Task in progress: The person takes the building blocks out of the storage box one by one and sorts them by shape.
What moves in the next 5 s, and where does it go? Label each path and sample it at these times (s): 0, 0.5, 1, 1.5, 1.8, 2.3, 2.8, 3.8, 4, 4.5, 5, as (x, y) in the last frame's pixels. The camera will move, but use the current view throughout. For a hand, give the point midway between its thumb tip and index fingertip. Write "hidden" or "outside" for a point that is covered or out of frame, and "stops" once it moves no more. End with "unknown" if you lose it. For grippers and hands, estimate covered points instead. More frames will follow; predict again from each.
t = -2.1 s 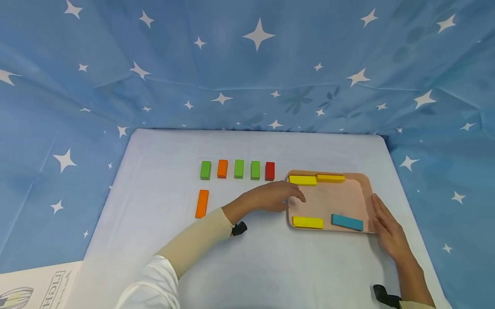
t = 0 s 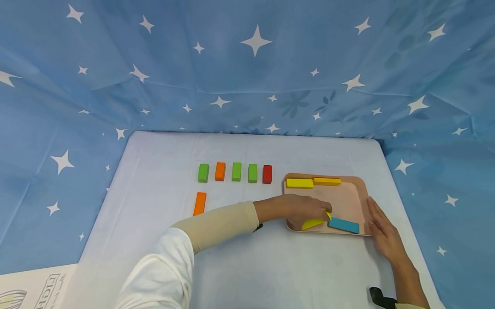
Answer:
long yellow block: (316, 222) (285, 205) (242, 195) (223, 204) (218, 207) (216, 206) stops
left hand: (319, 228) (289, 210) (246, 198) (227, 206) (223, 207) (220, 206) (220, 206) (291, 211) (302, 214) (327, 220) (355, 232)

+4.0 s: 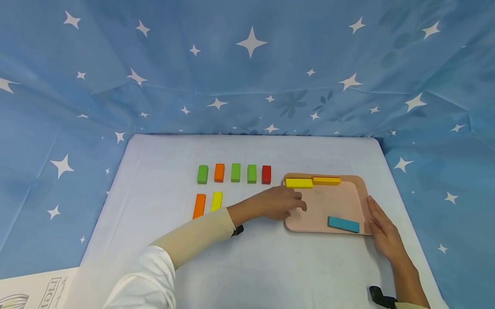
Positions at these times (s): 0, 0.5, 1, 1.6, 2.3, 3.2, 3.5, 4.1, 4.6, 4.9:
long blue block: (343, 224) (343, 224) (343, 224) (349, 230) hidden (312, 209) (297, 199) (247, 200) (235, 204) (234, 207)
left hand: (301, 214) (326, 220) (354, 231) (353, 234) (348, 233) (321, 211) (306, 201) (256, 200) (241, 205) (241, 207)

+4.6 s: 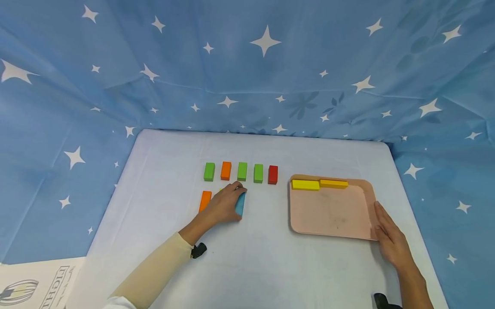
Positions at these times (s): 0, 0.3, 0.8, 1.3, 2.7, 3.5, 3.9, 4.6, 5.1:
long yellow block: (306, 185) (306, 185) (306, 185) (306, 185) (319, 189) (324, 198) (311, 206) (304, 199) (266, 195)
left hand: (248, 204) (247, 206) (247, 207) (268, 198) (317, 198) (318, 205) (318, 205) (315, 199) (274, 194)

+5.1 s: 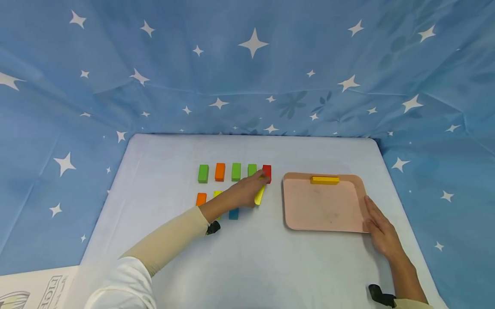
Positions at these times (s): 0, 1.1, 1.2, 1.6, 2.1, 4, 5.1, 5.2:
long yellow block: (260, 193) (251, 206) (251, 205) (259, 199) stops
left hand: (267, 192) (257, 206) (258, 206) (268, 198) (285, 196) (336, 192) stops

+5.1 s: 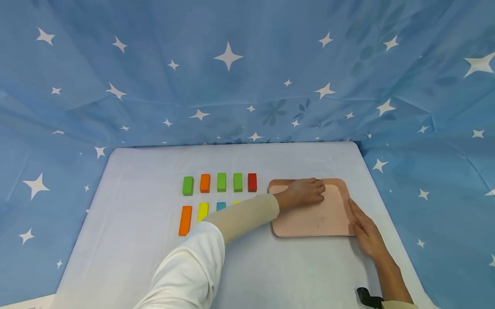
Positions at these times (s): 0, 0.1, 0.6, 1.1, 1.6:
long amber-yellow block: hidden hidden (314, 186) (267, 194) (257, 210)
left hand: (318, 195) (318, 195) (309, 194) (276, 193) (263, 210)

